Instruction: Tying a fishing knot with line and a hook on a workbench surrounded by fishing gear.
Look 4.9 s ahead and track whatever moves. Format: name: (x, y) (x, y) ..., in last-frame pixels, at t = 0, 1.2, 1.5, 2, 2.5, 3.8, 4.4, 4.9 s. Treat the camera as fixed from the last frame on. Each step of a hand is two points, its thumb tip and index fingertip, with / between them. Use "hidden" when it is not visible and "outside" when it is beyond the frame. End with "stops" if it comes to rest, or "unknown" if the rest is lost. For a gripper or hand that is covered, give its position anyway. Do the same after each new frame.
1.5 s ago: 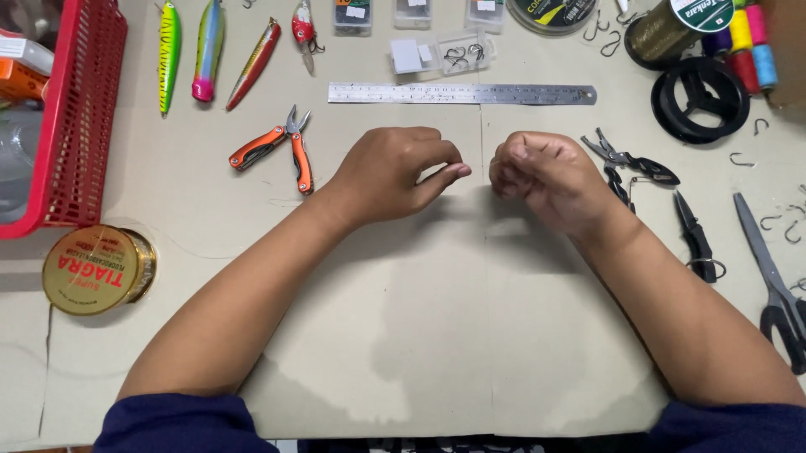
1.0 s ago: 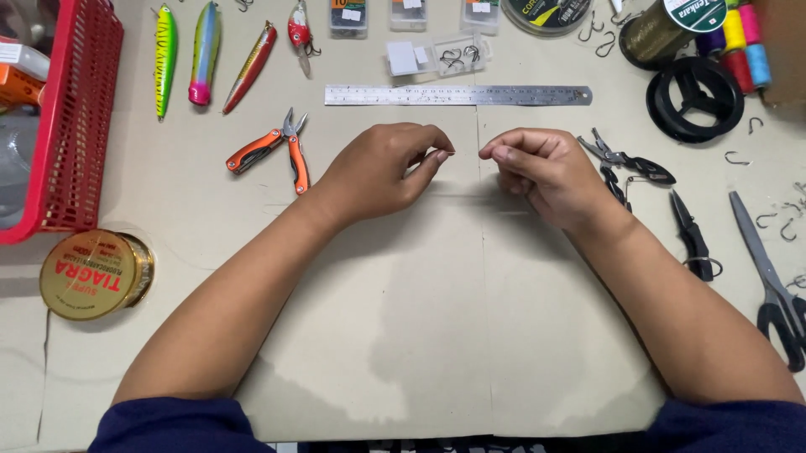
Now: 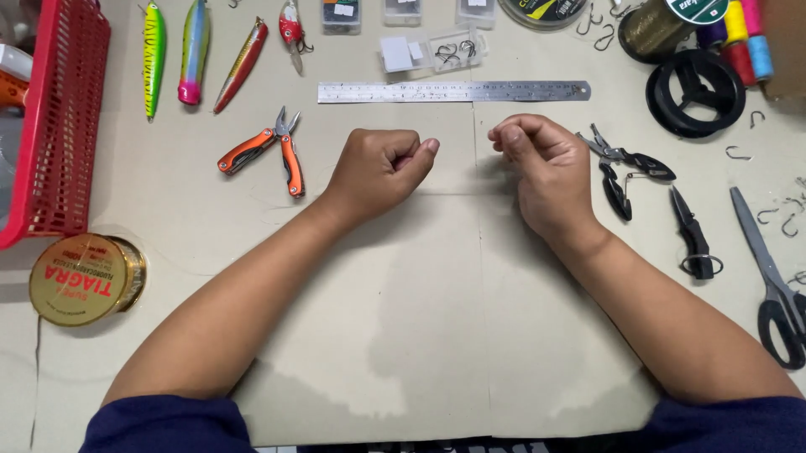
left hand: (426, 146)/(402, 179) (425, 167)/(449, 164) (421, 156)/(444, 157) (423, 169)/(447, 164) (431, 165)/(447, 163) (424, 146)/(438, 133) (419, 178)/(422, 160) (424, 151)/(429, 146)
right hand: (510, 124)/(499, 125) (507, 115)/(495, 120) (483, 139)/(483, 124) (475, 144)/(472, 141) (488, 129)/(486, 129) (510, 125)/(507, 127) stops

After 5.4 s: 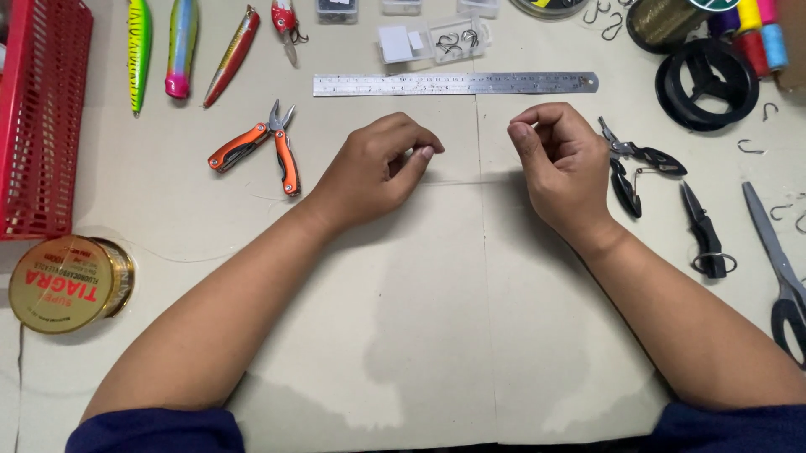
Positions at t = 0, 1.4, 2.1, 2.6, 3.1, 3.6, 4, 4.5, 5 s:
clear fishing line: (475, 140) (453, 155) (437, 177) (466, 159) (466, 149) (463, 142) (463, 142) (470, 138) (481, 118)
left hand: (426, 149)/(436, 150) (419, 134)/(410, 145) (423, 138)/(385, 174) (424, 145)/(383, 156) (415, 146)/(381, 165) (412, 137)/(375, 165) (410, 138)/(380, 166) (422, 128)/(399, 155) (438, 114)/(450, 84)
right hand: (519, 118)/(517, 123) (480, 168)/(476, 166) (453, 225)/(450, 222) (521, 153)/(509, 152) (515, 151)/(510, 153) (515, 142)/(509, 144) (516, 141)/(508, 142) (536, 123)/(525, 121) (537, 122)/(528, 118)

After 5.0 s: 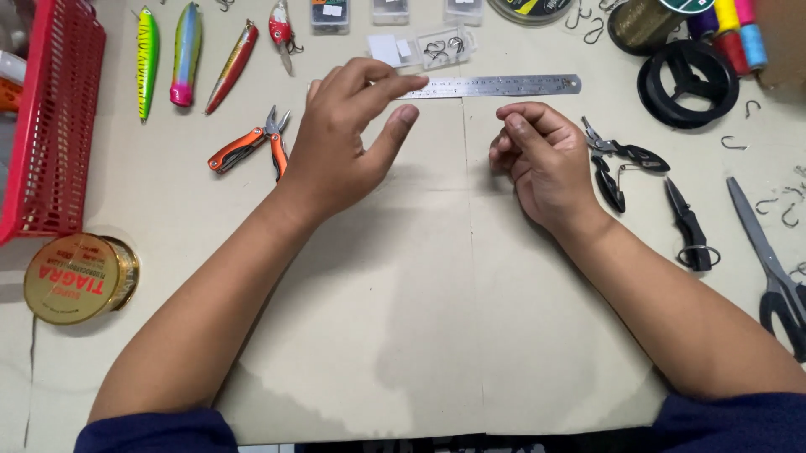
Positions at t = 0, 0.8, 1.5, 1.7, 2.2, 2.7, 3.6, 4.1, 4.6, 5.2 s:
clear fishing line: (460, 116) (439, 148) (443, 138) (451, 138) (490, 144) (504, 141) (454, 140) (457, 134) (442, 133) (456, 177)
left hand: (411, 110)/(423, 83) (439, 132)/(449, 124) (422, 115)/(432, 113) (409, 107)/(416, 112) (404, 123)/(411, 128) (415, 135)/(412, 143) (410, 137)/(414, 137) (398, 129)/(395, 140) (404, 98)/(404, 126) (450, 167)/(443, 174)
right hand: (513, 118)/(504, 115) (458, 154)/(446, 134) (464, 166)/(454, 161) (503, 175)/(488, 170) (581, 176)/(573, 171) (599, 152)/(594, 150) (491, 145)/(487, 138) (516, 137)/(513, 142) (490, 154)/(488, 154) (461, 183)/(459, 185)

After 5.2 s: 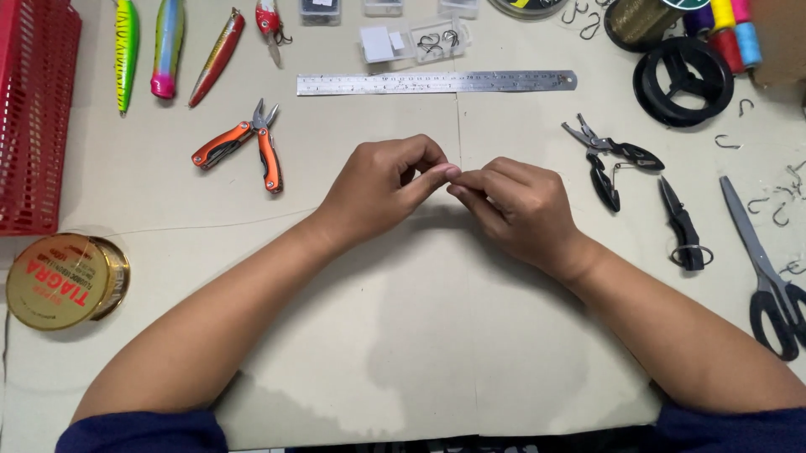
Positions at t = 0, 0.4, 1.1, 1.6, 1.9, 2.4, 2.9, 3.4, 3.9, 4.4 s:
clear fishing line: (453, 177) (455, 178) (453, 161) (455, 160) (452, 155) (438, 144) (454, 156) stops
left hand: (448, 168)/(441, 175) (453, 163)/(443, 175) (436, 160)/(442, 171) (436, 163)/(443, 164) (433, 155)/(440, 160) (431, 137)/(434, 149) (453, 158)/(459, 158) (445, 156)/(451, 157) (444, 165)/(451, 161) (440, 157)/(446, 159)
right hand: (459, 184)/(457, 186) (461, 185)/(459, 187) (468, 168)/(463, 167) (474, 157)/(466, 156) (473, 156)/(460, 153) (543, 145)/(537, 136) (472, 163)/(454, 125) (464, 159)/(457, 149) (467, 156)/(460, 159) (468, 159)/(460, 157)

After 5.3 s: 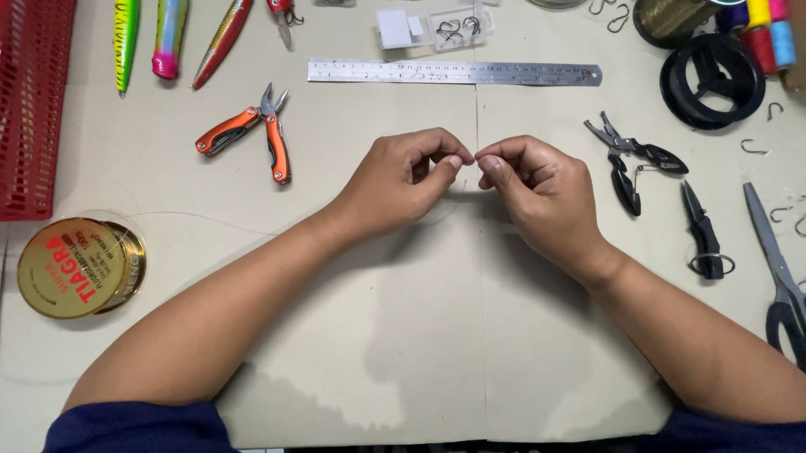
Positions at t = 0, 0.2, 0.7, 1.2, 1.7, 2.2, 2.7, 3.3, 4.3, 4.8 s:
clear fishing line: (474, 160) (476, 158) (473, 161) (460, 162) (477, 164) (474, 166) (472, 172) (462, 180) (485, 161) (485, 161)
left hand: (455, 161)/(467, 163) (464, 157)/(474, 159) (458, 167)/(465, 171) (447, 152)/(456, 158) (460, 171)/(472, 162) (462, 173)/(459, 167) (458, 175)/(458, 181) (461, 165)/(457, 180) (473, 168)/(475, 163) (475, 164)/(472, 161)
right hand: (490, 154)/(479, 157) (492, 153)/(481, 156) (492, 152)/(481, 155) (473, 171)/(465, 165) (493, 155)/(486, 156) (486, 161)/(479, 160) (491, 167)/(480, 156) (476, 183)/(466, 183) (494, 156)/(492, 153) (493, 158)/(489, 158)

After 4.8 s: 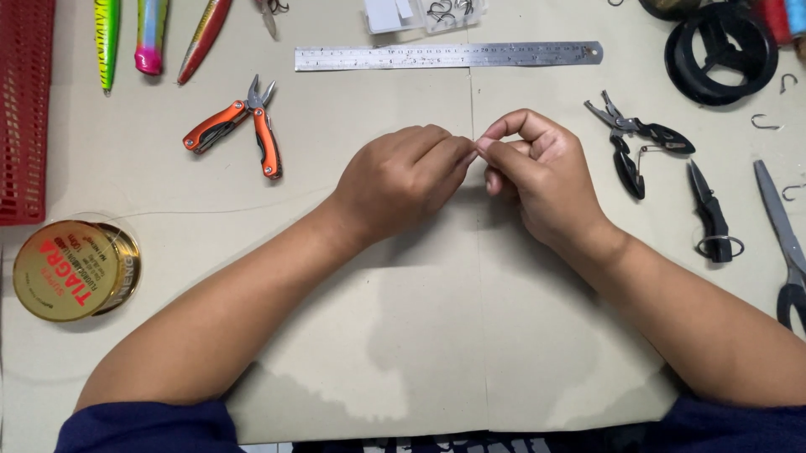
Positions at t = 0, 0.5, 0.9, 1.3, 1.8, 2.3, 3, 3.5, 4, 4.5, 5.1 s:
clear fishing line: (476, 147) (466, 155) (461, 159) (452, 164) (455, 158) (460, 146) (470, 140) (479, 144) (481, 163) (457, 166) (455, 163)
left hand: (465, 151)/(462, 148) (455, 159)/(454, 155) (447, 158)/(448, 174) (446, 144)/(450, 166) (448, 150)/(444, 167) (448, 134)/(453, 154) (449, 137)/(456, 154) (461, 161)/(475, 148) (457, 166)/(457, 166) (454, 162)/(450, 179) (454, 147)/(451, 167)
right hand: (485, 144)/(480, 143) (480, 156)/(474, 150) (474, 158)/(467, 151) (465, 169)/(457, 168) (468, 164)/(458, 166) (471, 150)/(473, 148) (488, 137)/(483, 137) (491, 135)/(487, 134) (518, 122)/(499, 107) (468, 167)/(459, 167) (470, 160)/(465, 165)

